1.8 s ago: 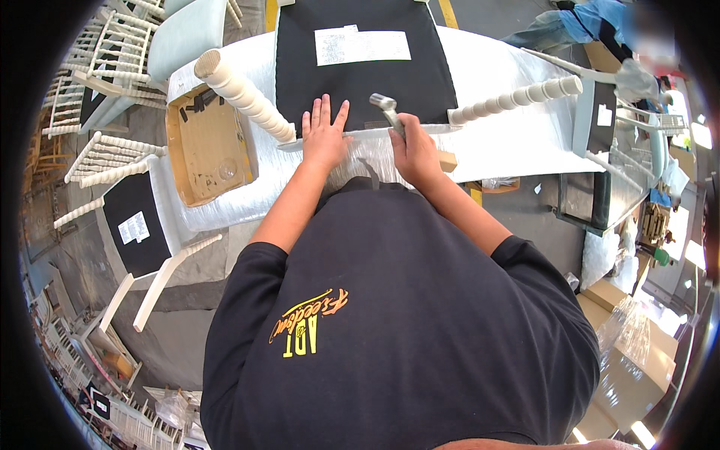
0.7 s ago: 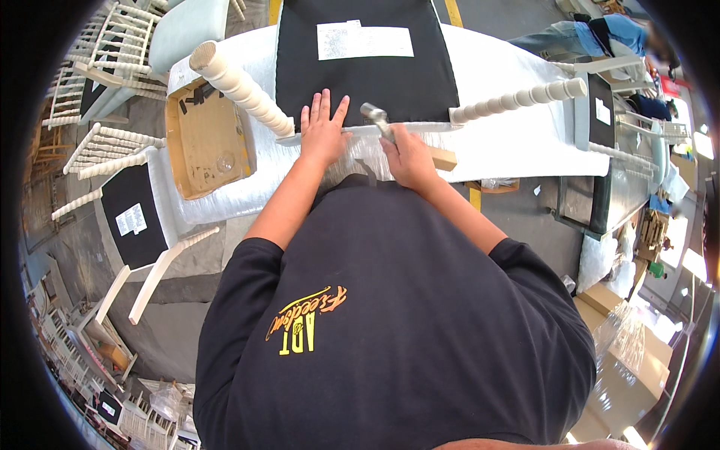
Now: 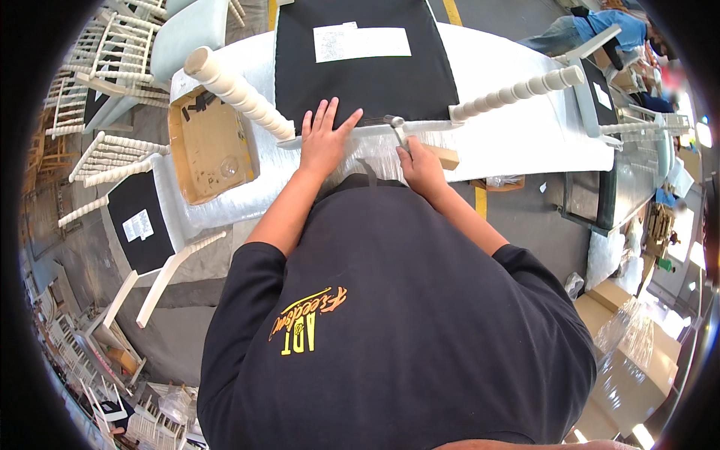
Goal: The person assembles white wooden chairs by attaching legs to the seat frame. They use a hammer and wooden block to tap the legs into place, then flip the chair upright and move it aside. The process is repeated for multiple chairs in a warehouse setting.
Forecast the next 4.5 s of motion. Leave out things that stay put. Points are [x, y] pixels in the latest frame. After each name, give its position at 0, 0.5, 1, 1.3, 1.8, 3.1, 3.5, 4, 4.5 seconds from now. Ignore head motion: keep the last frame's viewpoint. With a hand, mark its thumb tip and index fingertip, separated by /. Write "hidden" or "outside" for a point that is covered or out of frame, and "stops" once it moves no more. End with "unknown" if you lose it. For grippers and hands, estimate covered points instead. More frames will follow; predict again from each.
white wooden chair with black seat underside: [363, 62] [363, 62] [363, 62] [363, 62] [363, 62] [366, 56] [453, 55] [525, 69] [523, 63]
small metal hammer: [399, 133] [404, 133] [339, 164] [262, 180] [236, 132] hidden [216, 137] stops
wooden block: [444, 157] [444, 157] [444, 157] [422, 155] [322, 179] hidden hidden hidden hidden
left hand: [342, 135]/[360, 111] [342, 139]/[361, 123] [336, 149]/[346, 161] [245, 160]/[260, 164] [231, 121]/[234, 125] [290, 134]/[291, 107] [381, 111]/[382, 87] [505, 107]/[502, 85] [319, 230]/[322, 237]
right hand: [399, 150]/[406, 147] [402, 150]/[412, 148] [358, 182]/[355, 167] [426, 172]/[434, 144] [349, 190]/[351, 166] [510, 72]/[520, 77] [568, 105]/[572, 107] [577, 86]/[574, 81] [433, 85]/[427, 85]

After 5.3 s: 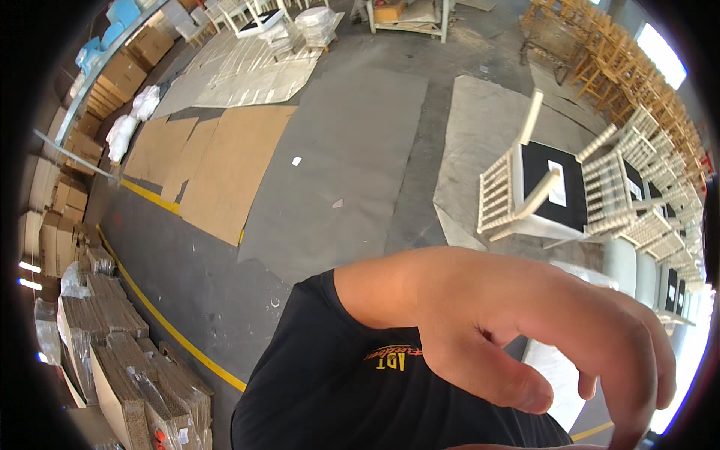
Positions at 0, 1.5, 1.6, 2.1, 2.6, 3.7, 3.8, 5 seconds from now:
white wooden chair with black seat underside: [261, 21] [261, 21] [261, 21] [261, 21] [256, 18] [233, 36] [230, 38] [222, 89]
left hand: [526, 413]/[604, 438] [264, 83]/[265, 89] [265, 96]/[267, 101] [241, 82]/[245, 83] [223, 33]/[223, 36] [232, 41]/[235, 41] [234, 41]/[237, 41] [245, 57]/[249, 54]
right hand: [503, 298]/[499, 298] [351, 71]/[351, 73] [348, 45]/[347, 47] [270, 13]/[271, 15] [254, 19]/[256, 17] [229, 17]/[230, 15] [225, 21]/[226, 18] [166, 112]/[164, 114]

